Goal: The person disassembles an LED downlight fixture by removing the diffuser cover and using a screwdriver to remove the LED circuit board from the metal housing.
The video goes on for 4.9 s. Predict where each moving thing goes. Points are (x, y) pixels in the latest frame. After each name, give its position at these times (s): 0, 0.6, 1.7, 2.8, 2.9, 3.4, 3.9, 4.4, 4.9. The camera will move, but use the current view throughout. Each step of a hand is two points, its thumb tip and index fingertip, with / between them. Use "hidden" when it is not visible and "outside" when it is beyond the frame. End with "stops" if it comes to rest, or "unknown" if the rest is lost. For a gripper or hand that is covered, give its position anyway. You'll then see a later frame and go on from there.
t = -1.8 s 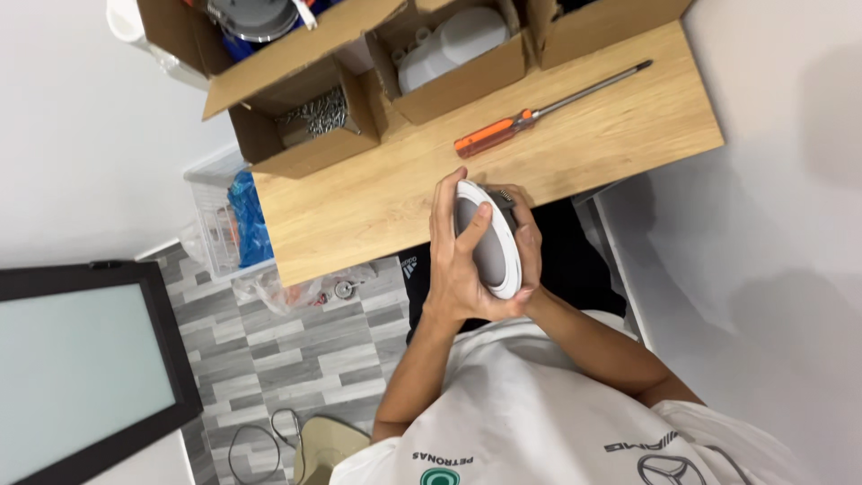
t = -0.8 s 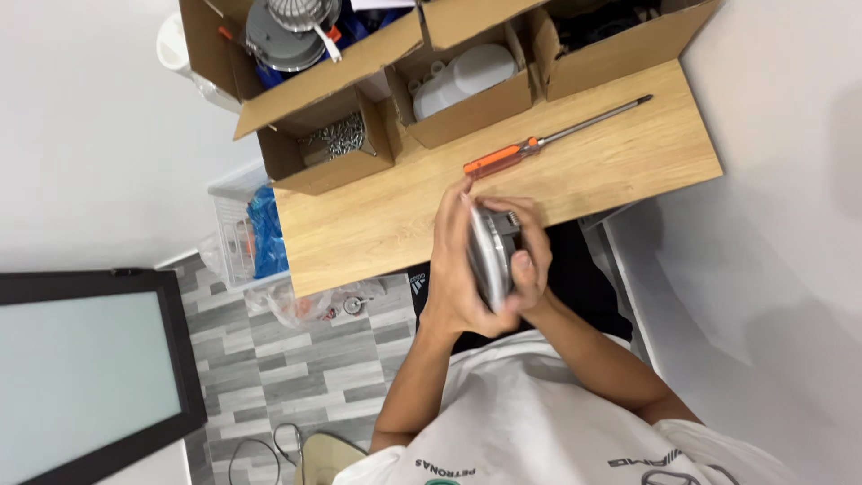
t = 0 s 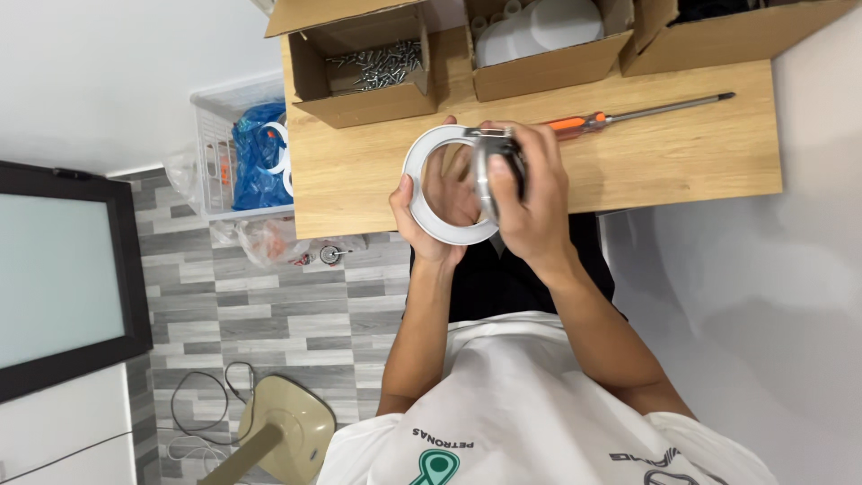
gray metal LED housing with wired driver: (501, 175) (517, 147) (518, 205) (519, 192) stops
white trim ring: (454, 185) (413, 173) (407, 164) stops
frosted diffuser disc: (510, 176) (502, 142) stops
orange-handled screwdriver: (614, 119) (614, 119) (614, 119) (764, 158) (762, 174) (679, 178) (673, 177) (666, 178) (640, 195)
left hand: (407, 183)/(450, 128) (362, 173)/(399, 139) (545, 252)/(482, 165) (541, 233)/(497, 165) stops
right hand: (501, 168)/(497, 132) (551, 126)/(516, 99) (558, 159)/(528, 171) (829, 114)/(794, 102) (836, 115)/(793, 108) (777, 127)/(765, 99) (762, 131)/(748, 110) (755, 134)/(739, 113) (713, 182)/(703, 145)

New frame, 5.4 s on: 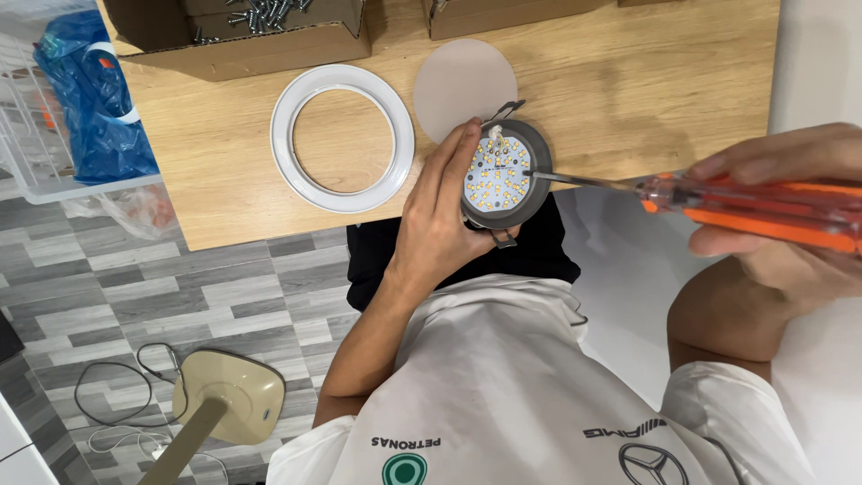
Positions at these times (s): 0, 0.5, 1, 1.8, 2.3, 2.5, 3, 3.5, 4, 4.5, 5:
orange-handled screwdriver: (633, 189) (646, 169) (648, 123) (614, 140) (607, 142) (643, 154) (623, 187) (607, 205) (594, 226) (613, 166) (591, 158)
right hand: (717, 226)/(738, 161) (767, 203)/(749, 128) (785, 145)/(758, 93) (679, 163)/(709, 99) (668, 176)/(671, 117) (758, 200)/(748, 118) (730, 220)/(705, 151) (766, 226)/(673, 183) (781, 275)/(648, 238) (715, 200)/(712, 133) (679, 177)/outside

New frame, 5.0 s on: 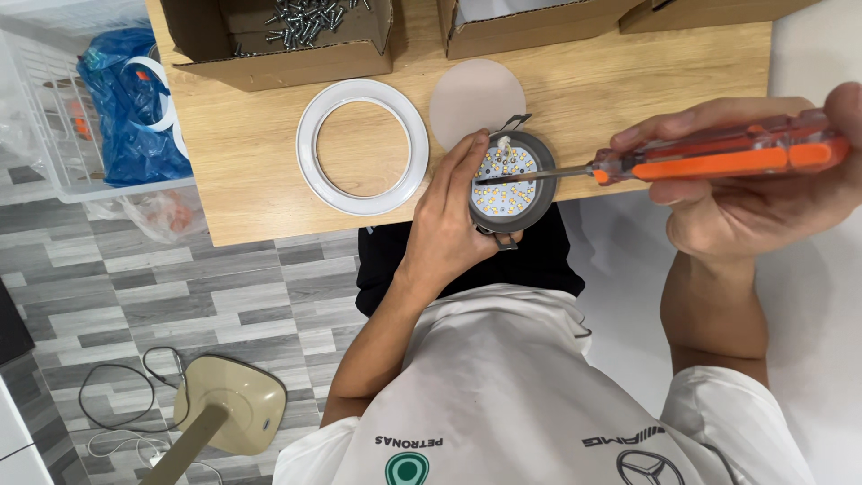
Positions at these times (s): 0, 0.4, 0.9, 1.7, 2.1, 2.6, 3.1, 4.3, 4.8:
gray metal LED housing with wired driver: (510, 182) (511, 182) (509, 182) (516, 205) (519, 284) (527, 323) (501, 281) (474, 263) (458, 254)
orange-handled screwdriver: (587, 170) (570, 199) (552, 196) (693, 248) (616, 287) (613, 331) (595, 309) (584, 307) (552, 312)
left hand: (523, 220)/(484, 146) (525, 221)/(484, 147) (522, 221)/(483, 147) (530, 255)/(495, 163) (523, 360)/(520, 244) (509, 393)/(490, 323) (471, 317)/(430, 286) (424, 267)/(426, 229) (414, 272)/(408, 234)
right hand: (667, 189)/(835, 96) (733, 200)/(627, 193) (735, 154)/(599, 182) (732, 179)/(781, 159) (545, 270)/(569, 240) (550, 327)/(565, 283) (535, 313)/(556, 289) (540, 292)/(537, 288) (516, 334)/(523, 311)

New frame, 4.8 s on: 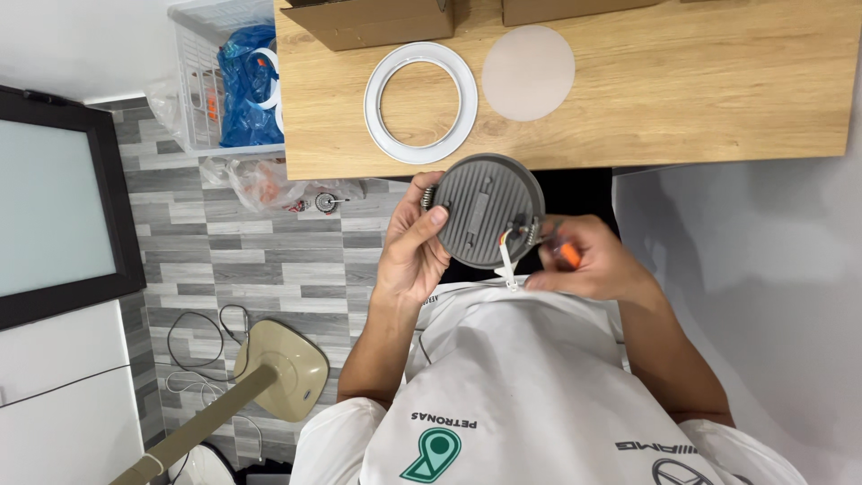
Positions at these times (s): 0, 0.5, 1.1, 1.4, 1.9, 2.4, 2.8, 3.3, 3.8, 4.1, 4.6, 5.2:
gray metal LED housing with wired driver: (486, 210) (450, 175) (467, 191) (472, 193) hidden hidden hidden hidden hidden hidden hidden hidden
frosted diffuser disc: (528, 73) (528, 73) (528, 73) (528, 73) (528, 73) (528, 73) (528, 73) (518, 82) (500, 161) (496, 188) (482, 188) outside
orange-handled screwdriver: (560, 256) (552, 254) (575, 260) (567, 256) (605, 211) (611, 110) (678, 87) (691, 58) (692, 68) stops
left hand: (443, 220)/(442, 187) (426, 218)/(390, 181) (472, 243)/(482, 236) (497, 267)/(489, 247) unknown
right hand: (530, 289)/(540, 268) (518, 269)/(516, 261) (560, 246)/(566, 234) (556, 247)/(562, 234) (619, 151)/(607, 142) (582, 115)/(625, 93) (570, 113)/(584, 93) (591, 129)/(589, 93) (550, 172)/(550, 129) (509, 203)/(524, 186) (523, 182)/(508, 178) outside

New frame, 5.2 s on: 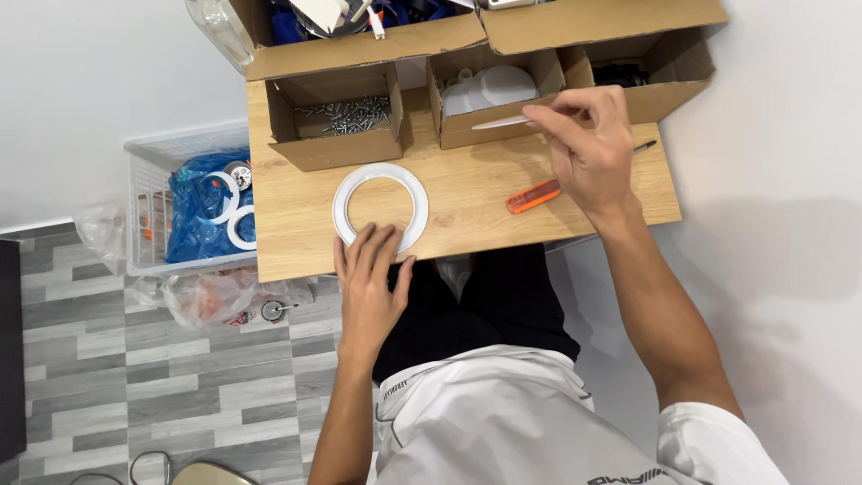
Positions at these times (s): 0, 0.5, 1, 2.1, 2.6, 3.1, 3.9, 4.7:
white trim ring: (380, 210) (407, 224) (451, 195) (478, 111) (563, 26) outside outside (645, 15)
frosted diffuser disc: (506, 121) (512, 98) (498, 93) stops
left hand: (413, 264)/(404, 239) (397, 274)/(404, 268) (403, 242)/(395, 210) (428, 204)/(422, 194) (445, 214)/(445, 211) (442, 213)/(442, 212) (444, 214)/(444, 212) (453, 219)/(446, 216)
right hand: (545, 113)/(526, 118) (552, 107)/(523, 106) (530, 121)/(525, 109) (550, 109)/(550, 92) unknown

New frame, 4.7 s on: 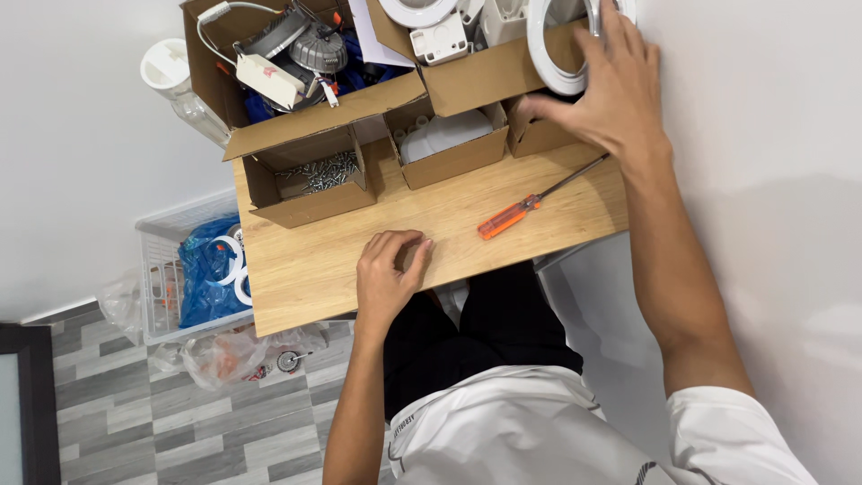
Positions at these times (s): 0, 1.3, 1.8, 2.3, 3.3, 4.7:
white trim ring: (574, 43) outside outside outside (566, 85) (556, 67)
white trim ring: (593, 11) outside outside outside outside outside
left hand: (431, 250)/(425, 248) outside unknown
right hand: (521, 115)/(578, 43) outside outside outside (586, 55)/(600, 35) (576, 48)/(581, 43)

